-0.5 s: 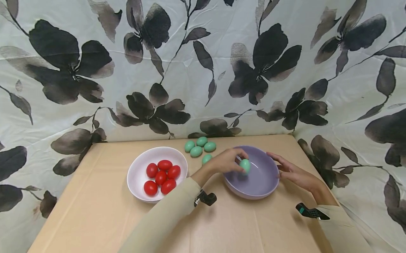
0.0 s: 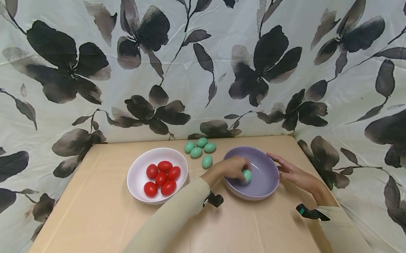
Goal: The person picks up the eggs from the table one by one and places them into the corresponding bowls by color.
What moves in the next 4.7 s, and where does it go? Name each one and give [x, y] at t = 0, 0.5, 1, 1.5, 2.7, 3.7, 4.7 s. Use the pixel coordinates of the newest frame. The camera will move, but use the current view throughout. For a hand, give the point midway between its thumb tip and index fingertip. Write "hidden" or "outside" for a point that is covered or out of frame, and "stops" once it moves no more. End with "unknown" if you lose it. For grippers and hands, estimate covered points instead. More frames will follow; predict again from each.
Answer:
mint green egg: [196, 153] [196, 153] [196, 153] [196, 153] [198, 160] [201, 155] [205, 152]
left hand: [247, 178] [246, 174] [233, 156] [216, 144] [201, 152] [202, 155] [205, 151]

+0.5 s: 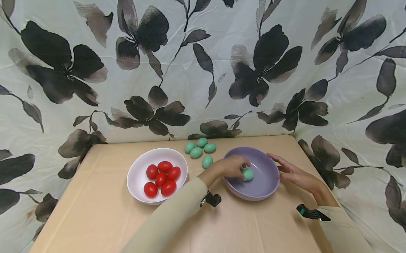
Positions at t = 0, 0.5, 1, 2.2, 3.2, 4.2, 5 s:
mint green egg: [196, 153] [196, 153] [196, 153] [198, 160] [201, 156] [205, 152] [213, 157]
left hand: [247, 174] [234, 156] [216, 145] [201, 153] [202, 155] [205, 151] [214, 156]

